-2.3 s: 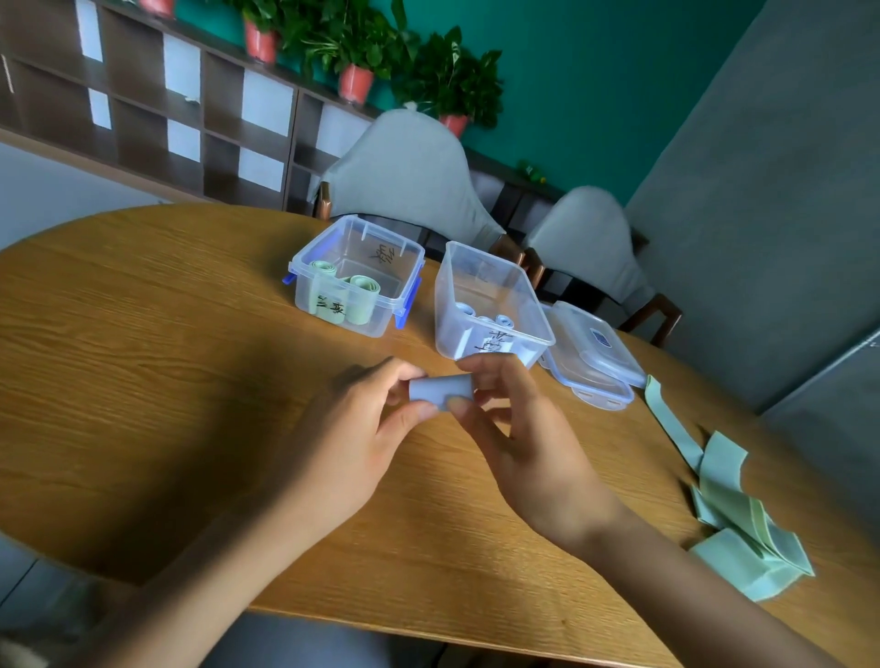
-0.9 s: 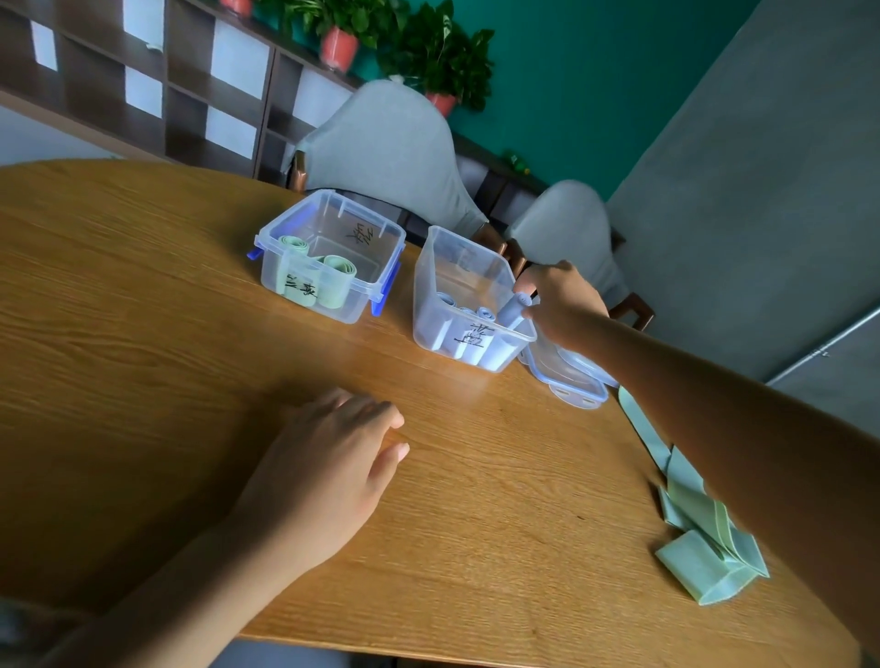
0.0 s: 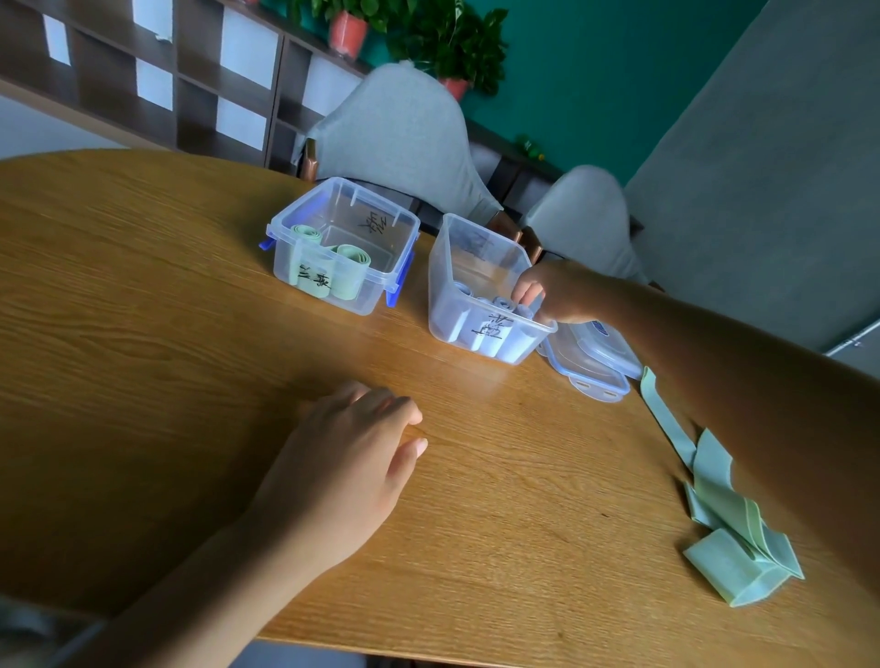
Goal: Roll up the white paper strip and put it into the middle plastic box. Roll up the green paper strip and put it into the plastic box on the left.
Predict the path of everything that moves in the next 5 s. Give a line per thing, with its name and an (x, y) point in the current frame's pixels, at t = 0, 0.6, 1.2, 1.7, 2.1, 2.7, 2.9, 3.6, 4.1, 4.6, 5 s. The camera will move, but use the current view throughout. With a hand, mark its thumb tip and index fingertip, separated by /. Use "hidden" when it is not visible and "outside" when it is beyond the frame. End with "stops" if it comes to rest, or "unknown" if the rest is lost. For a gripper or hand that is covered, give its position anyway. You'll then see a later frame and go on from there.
green paper strip: (720, 489) (720, 489) (720, 489) (720, 489) (776, 511) (784, 522) (801, 524) (582, 561) (450, 476) (426, 478) (428, 489)
left hand: (419, 444)/(415, 430) (422, 440)/(418, 430) (449, 450)/(447, 439) (467, 490)/(468, 476) (468, 497)/(467, 485) (472, 496)/(470, 485) (487, 487)/(493, 488) (436, 383)/(475, 389) (414, 378)/(429, 381) (378, 343)/(380, 299) (422, 352)/(406, 382)
right hand: (547, 315)/(518, 301) (546, 297)/(526, 302) (607, 353)/(590, 354) (705, 490)/(698, 486) (716, 497)/(744, 491) (721, 454)/(715, 433) (694, 431)/(691, 408) (525, 459)/(517, 437) (440, 504)/(444, 463) (436, 541)/(429, 496) (433, 550)/(421, 508)

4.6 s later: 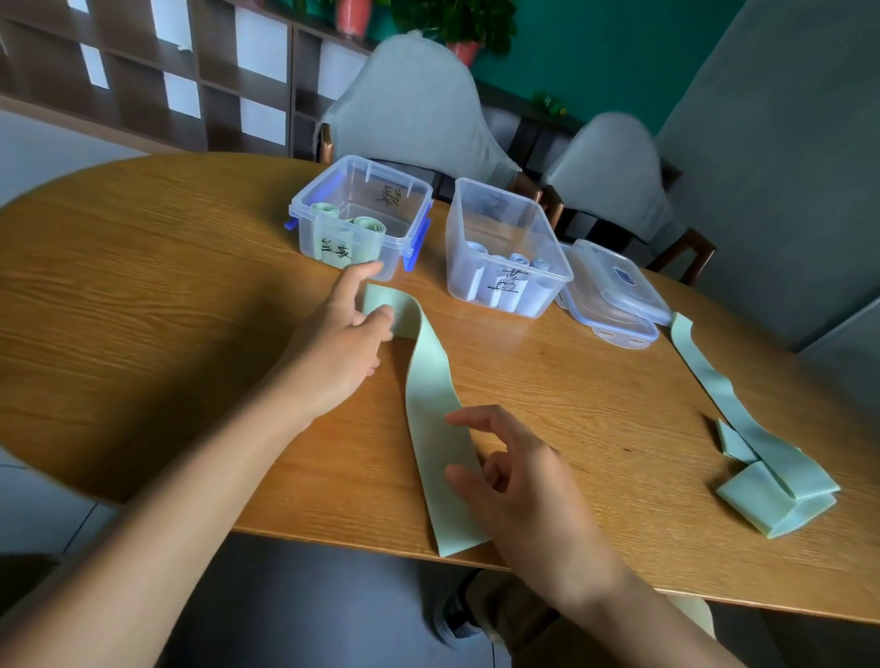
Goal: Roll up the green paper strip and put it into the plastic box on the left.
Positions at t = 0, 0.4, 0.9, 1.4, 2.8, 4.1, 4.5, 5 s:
green paper strip: (433, 399) (436, 407) (447, 408) (452, 421) (463, 470) (462, 465) (462, 463) (466, 476)
left hand: (393, 300)/(392, 261) (434, 304)/(424, 336) (435, 326)/(417, 305) (424, 348)/(418, 325) (444, 560)/(433, 556) (449, 544)/(431, 559) (439, 534)/(431, 521) (426, 532)/(428, 549)
right hand: (458, 469)/(448, 429) (456, 478)/(441, 440) (445, 484)/(444, 416) (482, 471)/(473, 426) (475, 562)/(480, 553) (469, 536)/(480, 548) (465, 534)/(480, 517) (496, 533)/(497, 551)

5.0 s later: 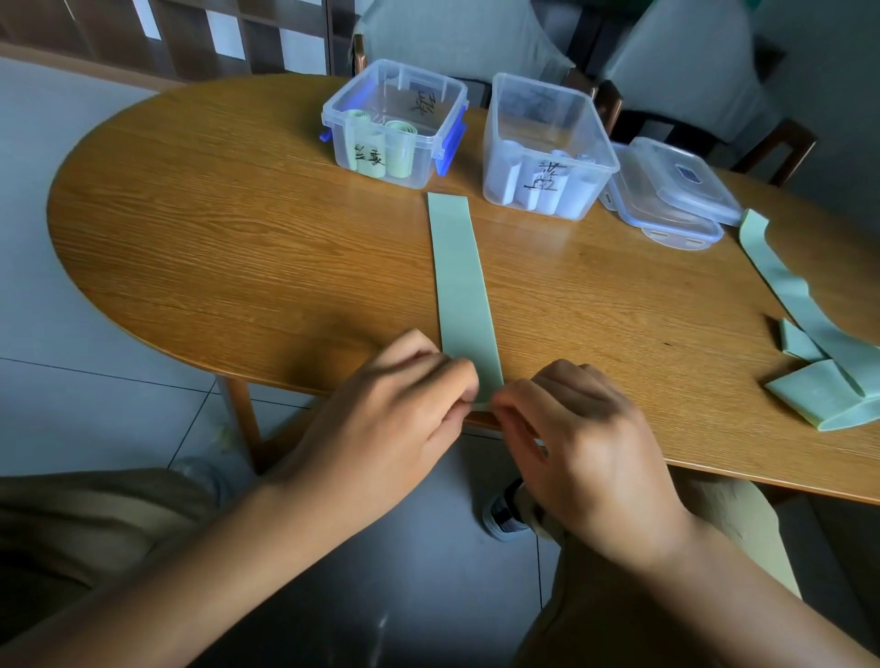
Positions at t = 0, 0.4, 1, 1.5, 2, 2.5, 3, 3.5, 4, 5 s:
green paper strip: (463, 299) (464, 298) (464, 295) (462, 284) (461, 257) (451, 271) (450, 255) (474, 275) stops
left hand: (450, 394)/(451, 404) (463, 394)/(451, 405) (465, 396)/(451, 407) (457, 363)/(447, 348) (444, 316)/(443, 294) (401, 288)/(428, 277) (462, 318)/(449, 300) (441, 327)/(459, 311) (443, 331)/(456, 307) (418, 347)/(428, 289)
right hand: (516, 397)/(518, 414) (513, 408)/(506, 416) (497, 386)/(498, 394) (492, 356)/(493, 349) (470, 310)/(474, 290) (487, 291)/(473, 249) (487, 267)/(475, 231) (508, 344)/(496, 311) (473, 361)/(481, 313) (462, 377)/(483, 307)

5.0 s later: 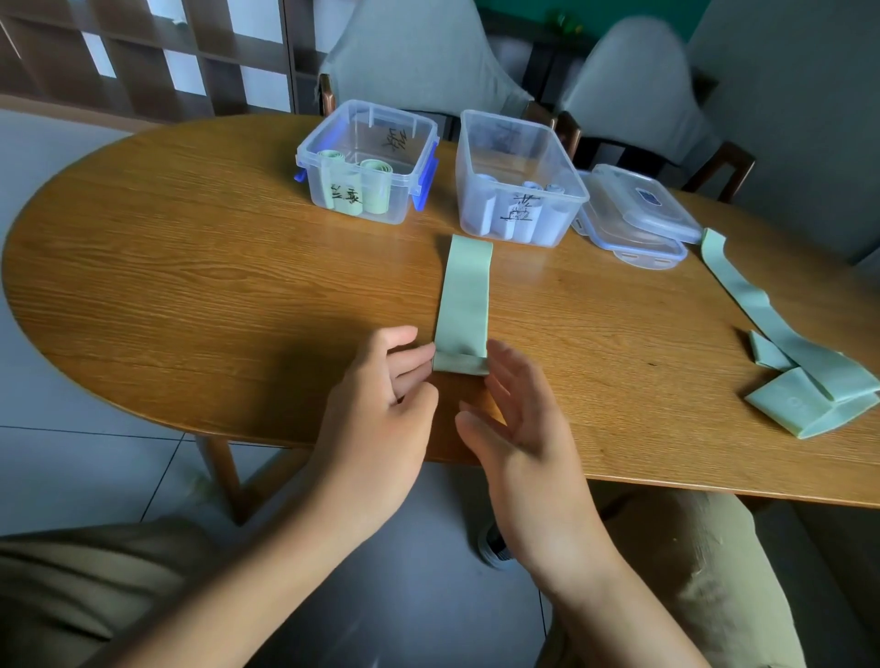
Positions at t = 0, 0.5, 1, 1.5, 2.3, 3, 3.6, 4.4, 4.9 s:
green paper strip: (463, 314) (456, 314) (457, 314) (458, 313) (457, 295) (454, 282) (448, 271) (458, 275) (460, 320)
left hand: (413, 389)/(418, 328) (418, 386)/(437, 328) (418, 396)/(419, 329) (413, 392)/(419, 316) (416, 369)/(440, 300) (418, 333)/(420, 260) (427, 303)/(422, 237) (436, 301)/(447, 279) (440, 353)/(449, 326)
right hand: (460, 417)/(477, 345) (475, 421)/(499, 325) (471, 421)/(492, 336) (462, 426)/(463, 354) (455, 357)/(461, 304) (460, 301)/(458, 272) (459, 259)/(469, 213) (481, 239)/(490, 234) (515, 333)/(506, 315)

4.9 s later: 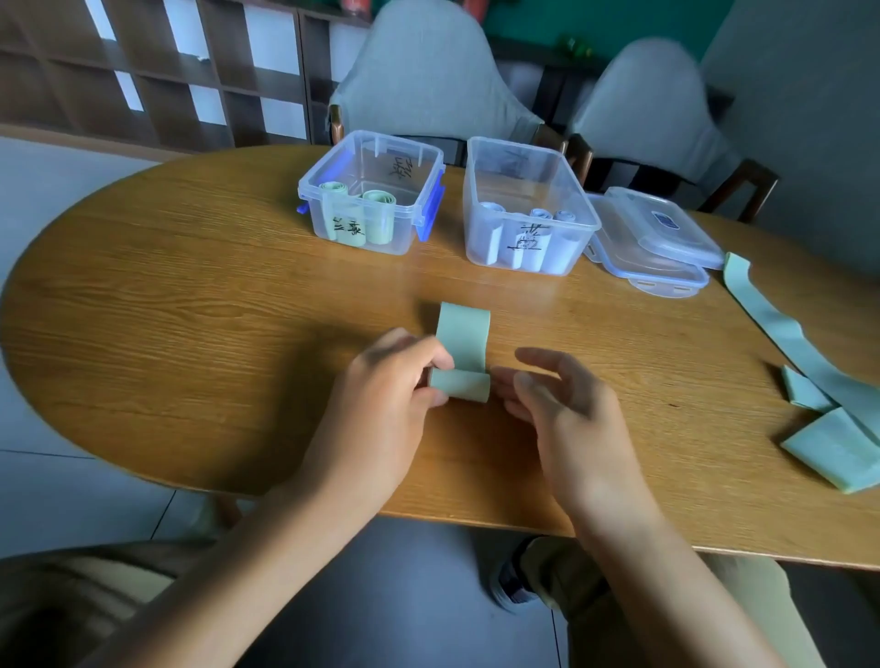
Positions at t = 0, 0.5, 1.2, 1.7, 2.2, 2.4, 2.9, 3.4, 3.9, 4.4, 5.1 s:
green paper strip: (462, 361) (456, 392) (453, 393) (451, 392) (454, 382) (455, 375) (454, 360) stops
left hand: (440, 395)/(449, 368) (440, 427)/(447, 393) (413, 459)/(430, 378) (403, 478)/(421, 381) (389, 435)/(444, 383) (374, 441)/(437, 382) (380, 408)/(446, 347) (389, 389)/(432, 345) (430, 389)/(438, 323) (424, 393)/(447, 339) (430, 424)/(472, 358)
right hand: (522, 375)/(512, 354) (503, 430)/(497, 397) (468, 461)/(462, 398) (490, 473)/(466, 403) (484, 460)/(478, 394) (480, 450)/(478, 380) (465, 447)/(466, 376) (463, 411)/(463, 348) (465, 399)/(481, 333) (468, 409)/(468, 341) (480, 391)/(476, 341)

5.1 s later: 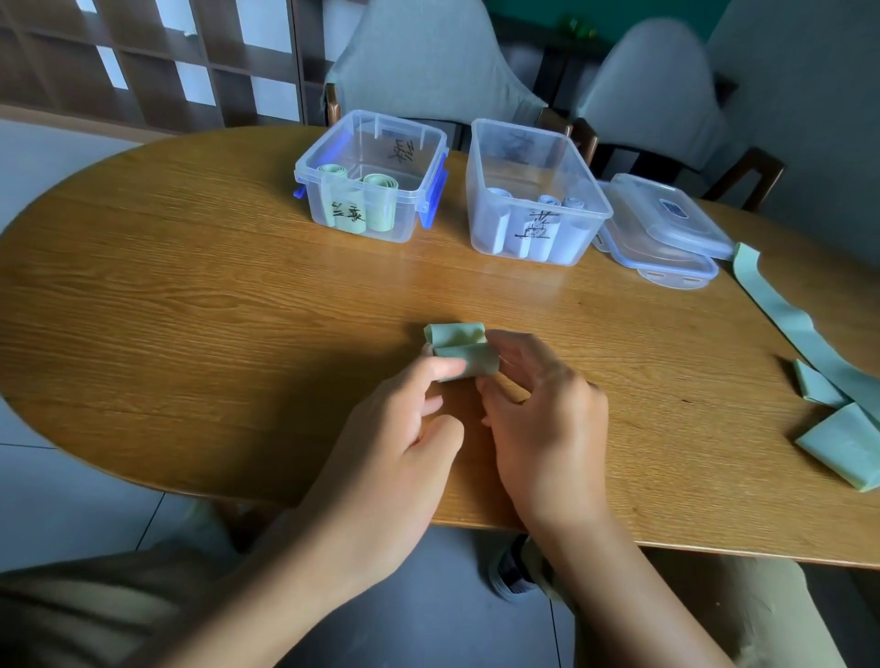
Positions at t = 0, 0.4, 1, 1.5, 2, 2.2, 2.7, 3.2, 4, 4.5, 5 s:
green paper strip: (461, 351) (468, 352) (470, 370) (464, 364) (452, 353) (447, 347) (446, 325) (452, 319) (424, 318) (416, 185) (400, 143)
left hand: (442, 424)/(485, 353) (453, 440)/(492, 361) (457, 448)/(477, 353) (458, 422)/(470, 344) (423, 388)/(447, 307) (417, 370)/(444, 301) (439, 347)/(438, 296) (439, 342)/(428, 310) (409, 332)/(402, 306) (350, 330)/(337, 281) (350, 346)/(336, 313)
right hand: (489, 386)/(486, 334) (494, 383)/(491, 336) (500, 402)/(495, 364) (485, 409)/(488, 344) (469, 408)/(470, 341) (469, 391)/(464, 325) (458, 349)/(453, 285) (459, 331)/(457, 279) (450, 326)/(454, 281) (450, 191)/(437, 158) (457, 119)/(393, 106)

